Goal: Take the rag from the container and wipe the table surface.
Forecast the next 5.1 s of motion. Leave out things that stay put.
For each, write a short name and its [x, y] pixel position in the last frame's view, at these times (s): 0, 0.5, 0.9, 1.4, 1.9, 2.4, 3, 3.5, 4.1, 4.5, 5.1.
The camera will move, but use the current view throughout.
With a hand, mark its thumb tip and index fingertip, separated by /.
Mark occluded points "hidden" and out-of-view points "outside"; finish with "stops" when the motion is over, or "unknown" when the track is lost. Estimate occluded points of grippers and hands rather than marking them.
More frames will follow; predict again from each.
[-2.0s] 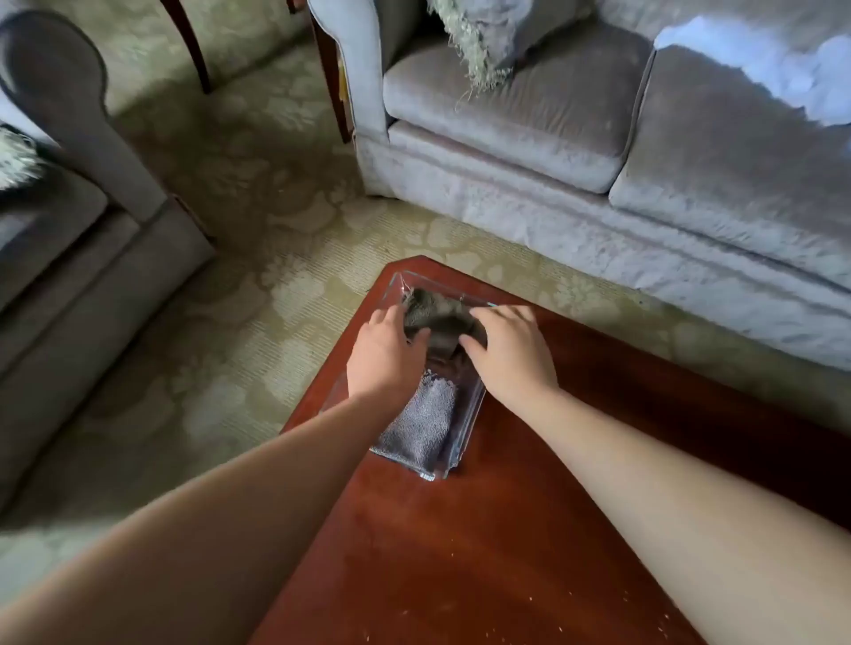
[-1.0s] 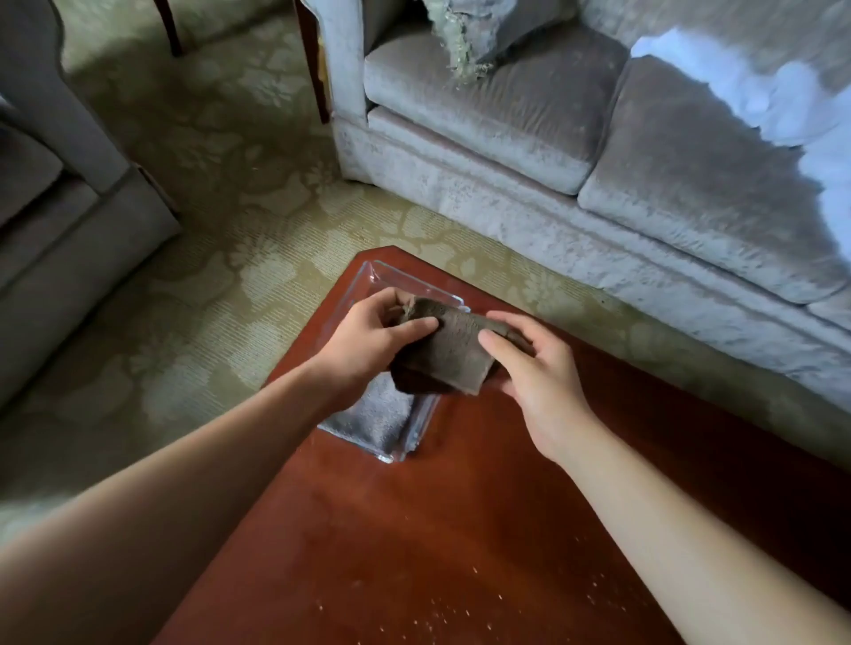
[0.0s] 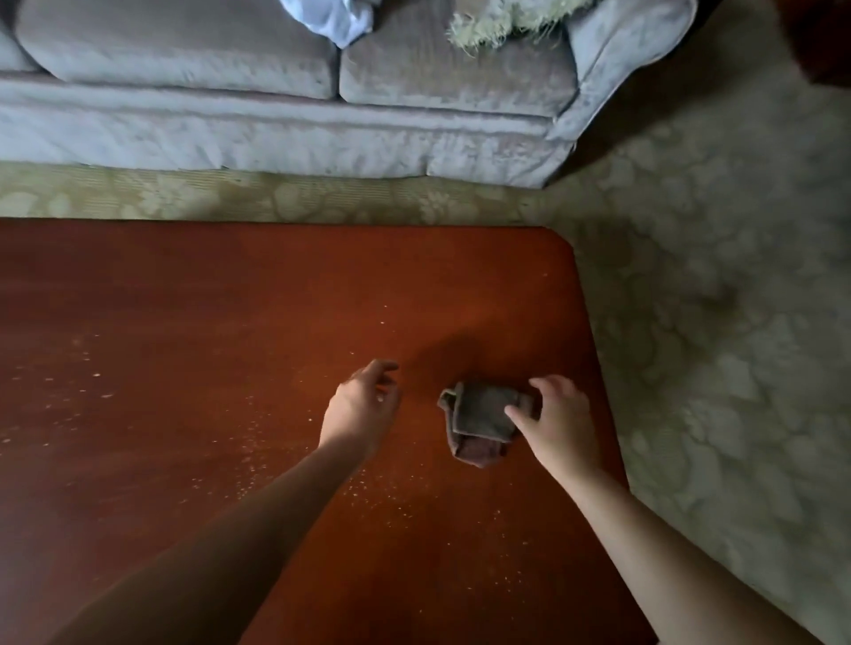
brown rag: [481, 420] [526, 362] [522, 236] [525, 352] [550, 472] [536, 431] [602, 641] outside [493, 596] [478, 531] [450, 331]
left hand: [392, 383]/[396, 362] [447, 366]/[435, 341] [459, 325]/[432, 303] [466, 328]/[441, 308] [458, 444]/[426, 419] [462, 444]/[428, 423] outside outside outside outside [472, 497]/[427, 503]
right hand: [510, 405]/[529, 383] [508, 396]/[510, 360] [515, 251]/[520, 217] [526, 366]/[512, 337] [546, 494]/[519, 453] [538, 451]/[509, 408] outside/[563, 639] outside [493, 621]/[451, 582] [481, 545]/[441, 508] [457, 341]/[433, 305]

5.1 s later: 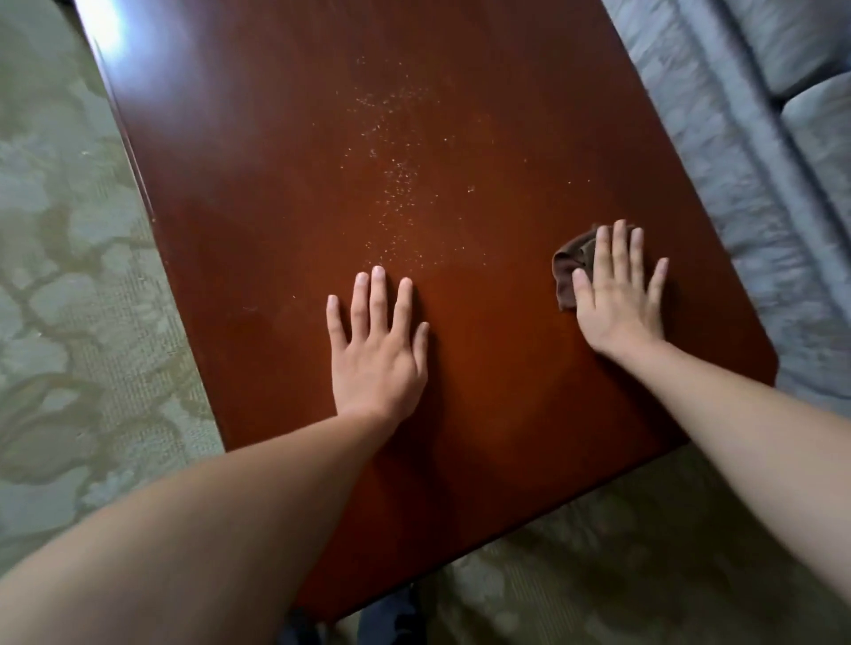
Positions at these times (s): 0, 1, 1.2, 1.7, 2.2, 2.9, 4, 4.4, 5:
brown rag: [588, 266] [546, 247] [510, 247] [576, 210] [593, 202] [437, 273] [288, 499] [258, 412] [218, 309]
left hand: [421, 323]/[399, 279] [421, 322]/[397, 279] [419, 323]/[395, 280] [417, 324]/[395, 279] [417, 325]/[396, 280] [249, 333]/[195, 314] [136, 331]/[203, 308] [141, 328]/[207, 311] [147, 303]/[230, 297]
right hand: [583, 271]/[610, 237] [539, 246]/[568, 205] [504, 255]/[512, 209] [571, 204]/[610, 176] [587, 203]/[608, 165] [444, 287]/[448, 232] [293, 538]/[272, 472] [238, 442]/[242, 374] [202, 347]/[205, 279]

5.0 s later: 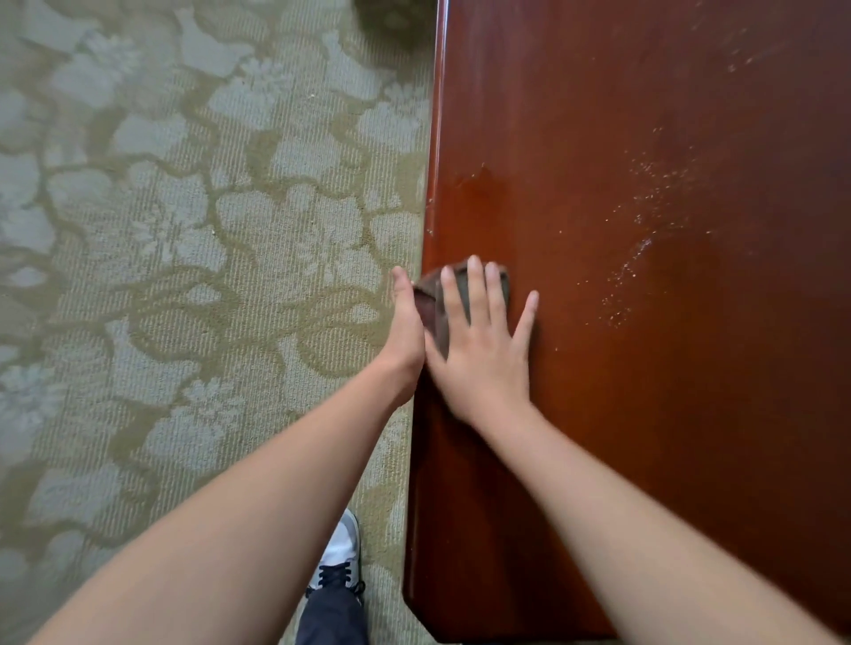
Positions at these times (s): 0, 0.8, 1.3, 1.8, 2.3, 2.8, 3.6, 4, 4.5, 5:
brown rag: [456, 303] [608, 282] [550, 277] [616, 314] [658, 310] [739, 330] outside outside [748, 194] [844, 243]
left hand: [400, 272]/[455, 292] [472, 252]/[412, 240] [470, 253]/[412, 238] [468, 251]/[412, 238] [552, 271]/[523, 225] [658, 275]/[638, 235] [660, 272]/[640, 233] [671, 271]/[639, 234] [663, 272]/[635, 236] [669, 265]/[638, 230]
right hand: [429, 330]/[455, 271] [603, 293]/[620, 247] [537, 293]/[549, 242] [607, 326]/[626, 285] [652, 326]/[649, 281] [734, 350]/[744, 305] outside [839, 360]/outside [738, 203]/[753, 166] [831, 249]/outside

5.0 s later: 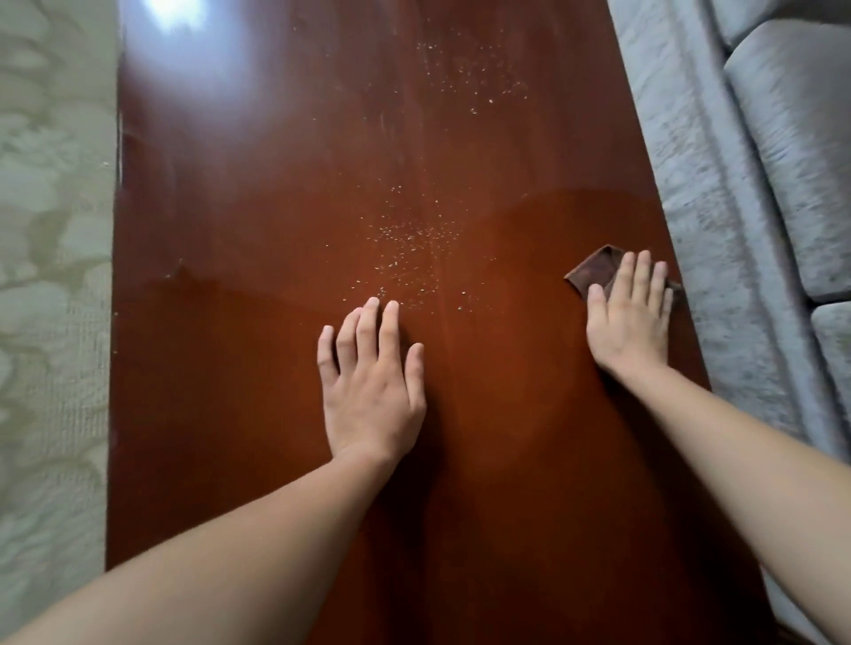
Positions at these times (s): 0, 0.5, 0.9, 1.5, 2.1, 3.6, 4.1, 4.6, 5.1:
brown rag: [612, 277] [354, 286] [278, 359] [159, 299] [159, 183] [443, 233] [606, 240] [620, 192] [588, 260]
left hand: [409, 344]/[384, 304] [144, 300]/[85, 300] [95, 283]/[119, 308] [21, 307]/[155, 307] [31, 303]/[155, 306] [235, 273]/[199, 230] [462, 250]/[449, 224] stops
right hand: [595, 287]/[633, 259] [331, 304]/[368, 251] [258, 386]/[285, 318] [127, 331]/[144, 265] [125, 215]/[140, 150] [432, 244]/[454, 202] [601, 248]/[616, 214] [611, 196]/[649, 176] [575, 273]/[592, 236]

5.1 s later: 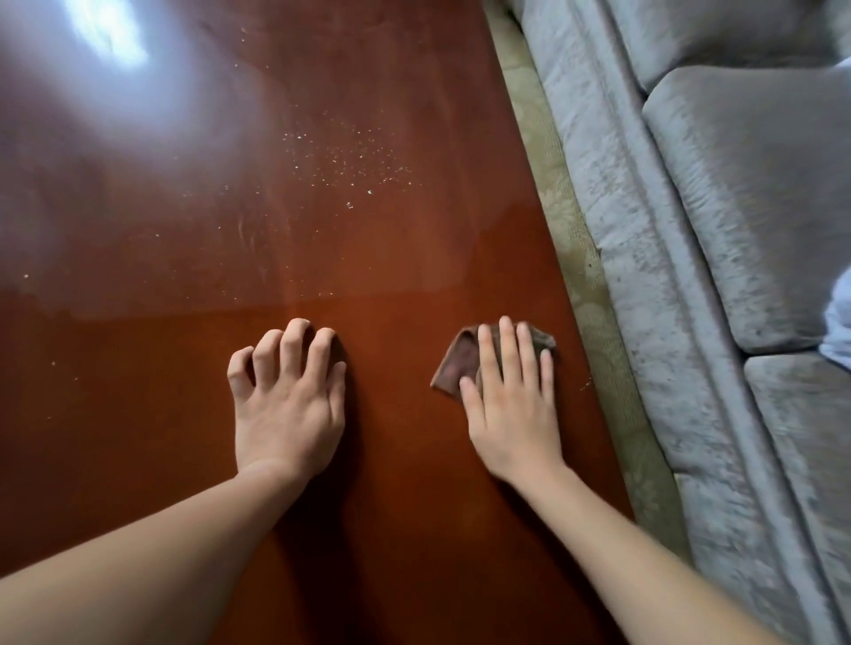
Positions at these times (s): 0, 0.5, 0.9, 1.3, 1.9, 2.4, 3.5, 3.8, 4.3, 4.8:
brown rag: [484, 360] [494, 179] [565, 432] [516, 302] [413, 312] [398, 174] [139, 395] outside outside outside
left hand: [332, 370]/[317, 337] [331, 369]/[316, 338] [331, 369]/[315, 338] [334, 367]/[315, 337] [330, 368]/[316, 338] [331, 366]/[321, 337] outside outside outside outside
right hand: [469, 379]/[489, 331] [483, 188]/[511, 160] [555, 448]/[579, 400] [499, 312]/[537, 282] [396, 331]/[414, 279] [380, 185]/[406, 150] [114, 432]/[142, 358] outside outside outside

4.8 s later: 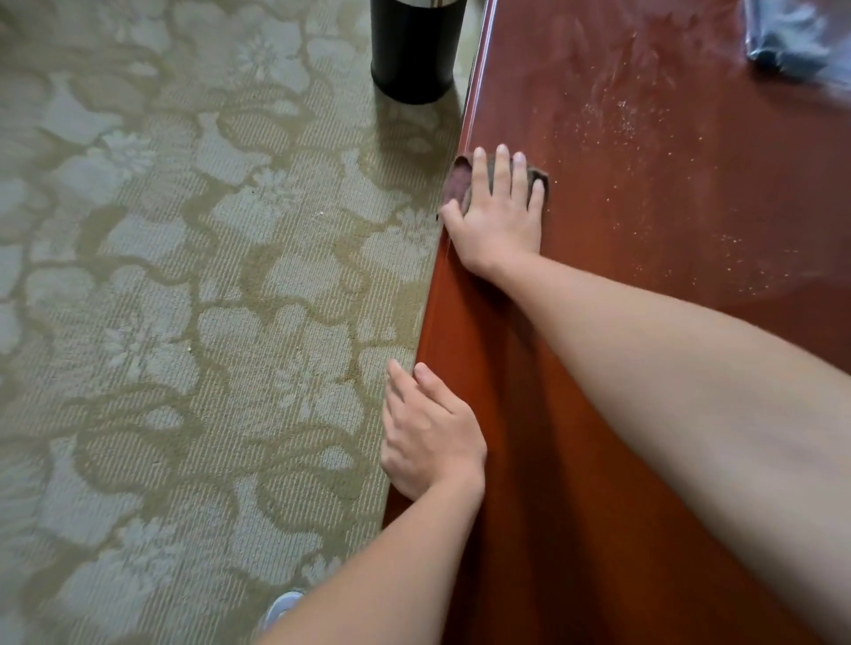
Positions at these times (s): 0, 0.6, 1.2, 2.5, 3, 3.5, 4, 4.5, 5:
brown rag: [488, 190] [638, 309] [711, 306] [711, 331] [840, 333] [634, 403] [495, 321] [498, 167] [545, 209]
left hand: [415, 364]/[396, 358] [430, 361]/[418, 385] [471, 381]/[440, 344] [577, 357]/[550, 314] [576, 357]/[551, 313] [557, 360]/[552, 321] [429, 248]/[462, 292] [426, 247]/[468, 270] [435, 191]/[438, 227]
right hand: [453, 200]/[485, 153] [610, 316]/[641, 281] [701, 310]/[720, 274] [700, 340]/[715, 300] [823, 334]/outside [609, 421]/[639, 376] [462, 326]/[509, 293] [464, 165]/[506, 133] [520, 206]/[562, 185]

